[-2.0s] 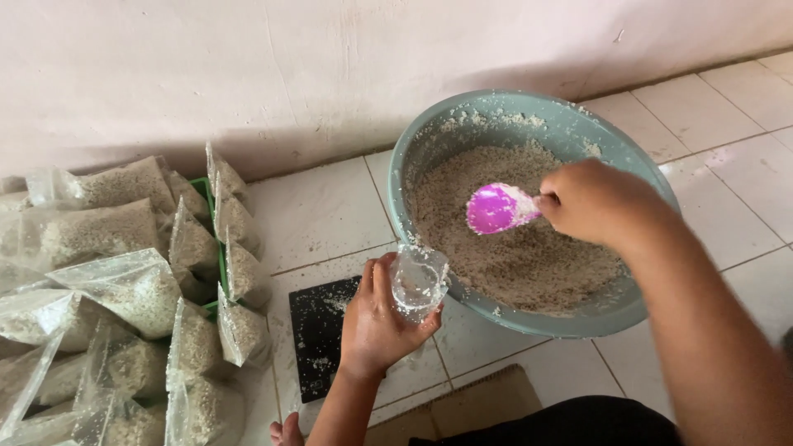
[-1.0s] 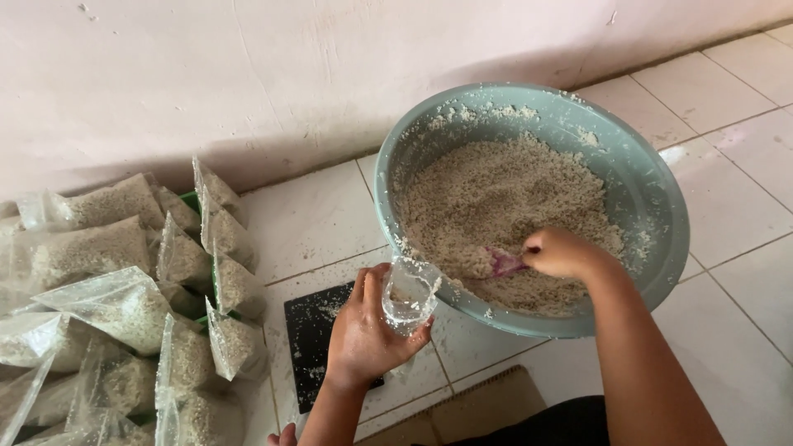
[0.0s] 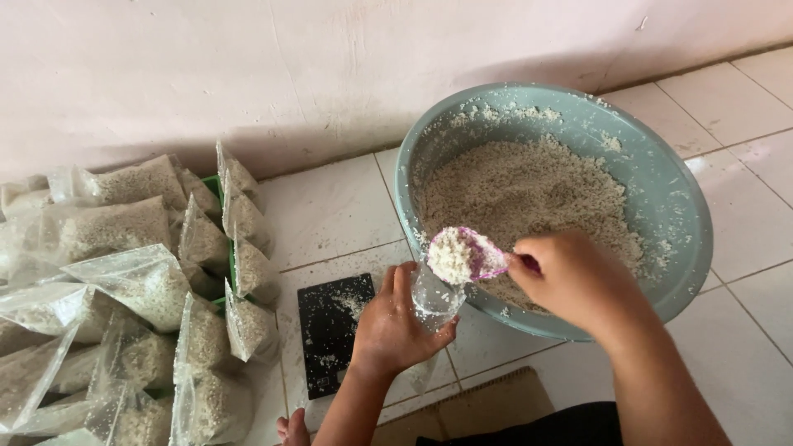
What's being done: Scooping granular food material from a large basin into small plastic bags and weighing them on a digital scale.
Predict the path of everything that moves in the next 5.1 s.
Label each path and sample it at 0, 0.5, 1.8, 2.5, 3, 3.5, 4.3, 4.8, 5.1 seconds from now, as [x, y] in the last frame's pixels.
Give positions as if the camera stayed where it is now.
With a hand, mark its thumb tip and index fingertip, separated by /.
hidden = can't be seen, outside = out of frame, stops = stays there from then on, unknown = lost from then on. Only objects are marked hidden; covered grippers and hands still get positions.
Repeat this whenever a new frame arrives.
pink plastic scoop: [475, 256] [456, 255] [511, 281] stops
small clear plastic bag: [436, 297] [423, 290] [449, 343] [432, 361] [429, 361] [437, 361] [435, 354] [440, 337] [433, 333]
left hand: [450, 318]/[412, 267] [442, 307]/[398, 261] [459, 374]/[433, 314] [409, 359]/[399, 360] [408, 354]/[398, 361] [411, 355]/[403, 360] [413, 345]/[404, 348] [463, 376]/[411, 301] [466, 365]/[410, 307]
right hand: [516, 263]/[531, 284] [498, 265]/[510, 277] [459, 370]/[467, 349] [477, 351]/[471, 351] [475, 356]/[472, 361] [478, 352]/[481, 361] [474, 355]/[475, 362] [468, 356]/[472, 357] [458, 359]/[465, 362]

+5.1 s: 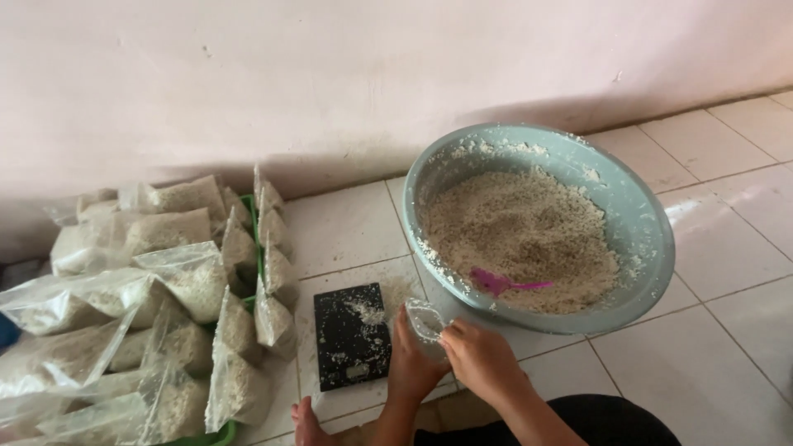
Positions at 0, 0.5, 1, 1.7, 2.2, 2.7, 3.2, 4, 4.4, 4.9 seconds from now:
pink plastic scoop: [499, 284] [499, 284] [510, 263] [503, 266] [493, 263] [461, 283] [481, 256] [503, 280] [512, 268] [477, 273]
left hand: [456, 355]/[407, 303] [451, 346]/[419, 299] [444, 347]/[422, 301] [441, 343]/[415, 296] [446, 347]/[418, 296] [445, 339]/[413, 294] [443, 336]/[406, 290] [446, 343]/[418, 297] stops
right hand: [447, 345]/[453, 348] [512, 277]/[526, 274] [541, 284]/[542, 282] [529, 271]/[528, 278] [535, 272]/[535, 278] [491, 282]/[504, 297] [520, 263]/[528, 278] [534, 283]/[524, 289] [537, 272]/[536, 275] [518, 289]/[513, 293]

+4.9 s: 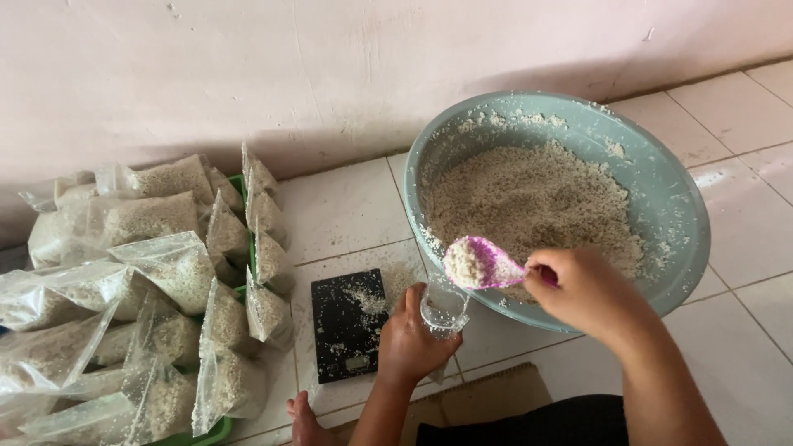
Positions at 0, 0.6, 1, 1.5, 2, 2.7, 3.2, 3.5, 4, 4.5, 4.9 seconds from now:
pink plastic scoop: [488, 265] [457, 283] [490, 251] [506, 244] [508, 256] [487, 268] [460, 289] [471, 273] [513, 245] [492, 265] [511, 257]
right hand: [533, 284]/[527, 287] [505, 308]/[501, 307] [532, 269]/[534, 279] [537, 254]/[533, 258] [540, 262]/[533, 267] [533, 281]/[528, 279] [499, 307]/[499, 303] [507, 286]/[517, 295] [541, 258]/[542, 264] [520, 269]/[516, 274] [543, 261]/[541, 267]

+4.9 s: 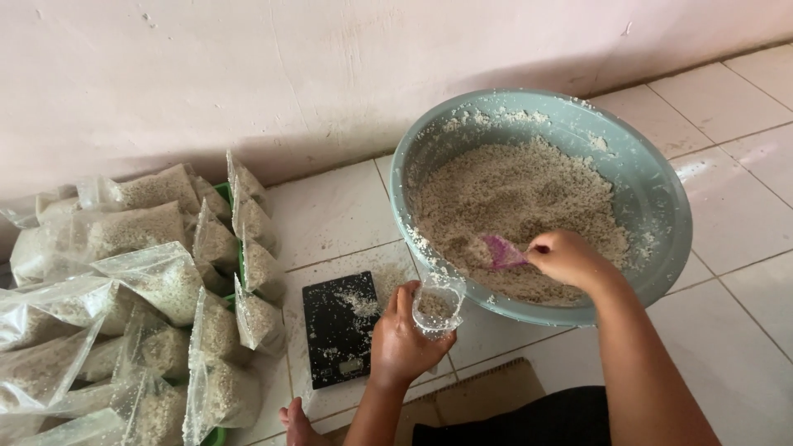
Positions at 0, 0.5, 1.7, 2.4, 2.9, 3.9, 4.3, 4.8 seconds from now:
pink plastic scoop: [502, 253] [482, 256] [509, 231] [494, 249] [490, 254] [458, 288] [477, 264] [506, 271]
left hand: [448, 332]/[415, 285] [449, 331]/[414, 284] [448, 329]/[414, 284] [449, 329]/[414, 283] [448, 328]/[413, 283] [447, 328]/[411, 284] [447, 327]/[408, 283] [450, 342]/[424, 300]
right hand: [534, 256]/[532, 262] [530, 274]/[525, 277] [546, 246]/[548, 258] [521, 251]/[520, 259] [538, 269]/[533, 267] [498, 309]/[505, 313] [523, 281]/[527, 288] [538, 272]/[536, 277]

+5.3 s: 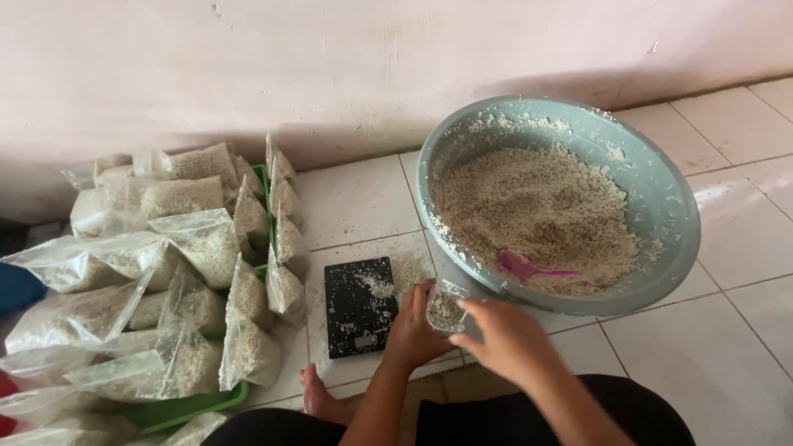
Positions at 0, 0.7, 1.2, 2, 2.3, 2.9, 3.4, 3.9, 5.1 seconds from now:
small clear plastic bag: [446, 310] [436, 320] [438, 317] [399, 314] [362, 308] [357, 305] [358, 302] [375, 306] [375, 306]
left hand: [459, 342]/[434, 280] [413, 332]/[422, 303] [413, 307]/[411, 312] [360, 304]/[374, 306] [328, 298]/[340, 297] [343, 324]/[339, 280] [343, 323]/[339, 281] [327, 320]/[327, 307] [341, 346]/[344, 342]
right hand: [462, 334]/[463, 296] [470, 321]/[461, 324] [473, 315]/[466, 316] [439, 303]/[433, 301] [401, 298]/[395, 301] [393, 307]/[390, 282] [392, 305]/[387, 284] [413, 308]/[414, 291] [402, 336]/[417, 332]

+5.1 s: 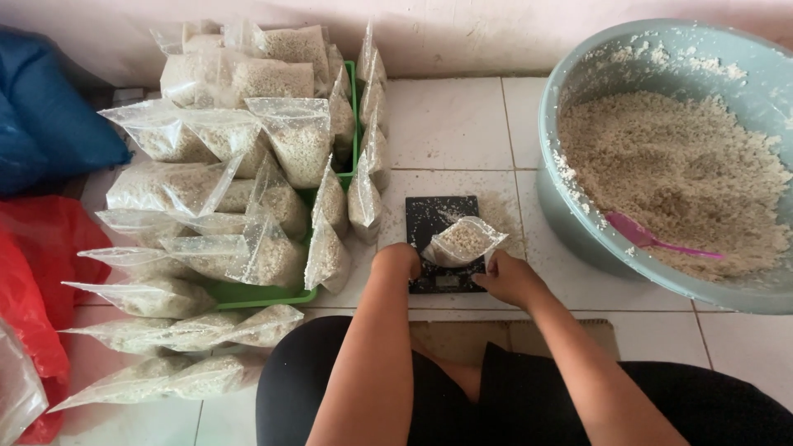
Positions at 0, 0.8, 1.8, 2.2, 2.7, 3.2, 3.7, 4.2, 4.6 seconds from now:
pink plastic scoop: [641, 234] [641, 234] [624, 240] [660, 212] [693, 172] [490, 231] [465, 229] [467, 232] [482, 232]
left hand: [405, 275]/[404, 270] [409, 260]/[405, 254] [392, 240]/[396, 223] [402, 231]/[403, 219] [443, 208]/[425, 252] [441, 235]/[427, 257] [441, 232]/[439, 243] [444, 230]/[433, 252] [447, 228]/[438, 235]
right hand: [476, 278]/[491, 277] [481, 314]/[471, 273] [637, 251]/[665, 258] [702, 229]/[695, 230] [751, 195]/[746, 190] [528, 233]/[530, 245] [489, 228]/[490, 250] [485, 235]/[496, 246] [513, 231]/[521, 255]

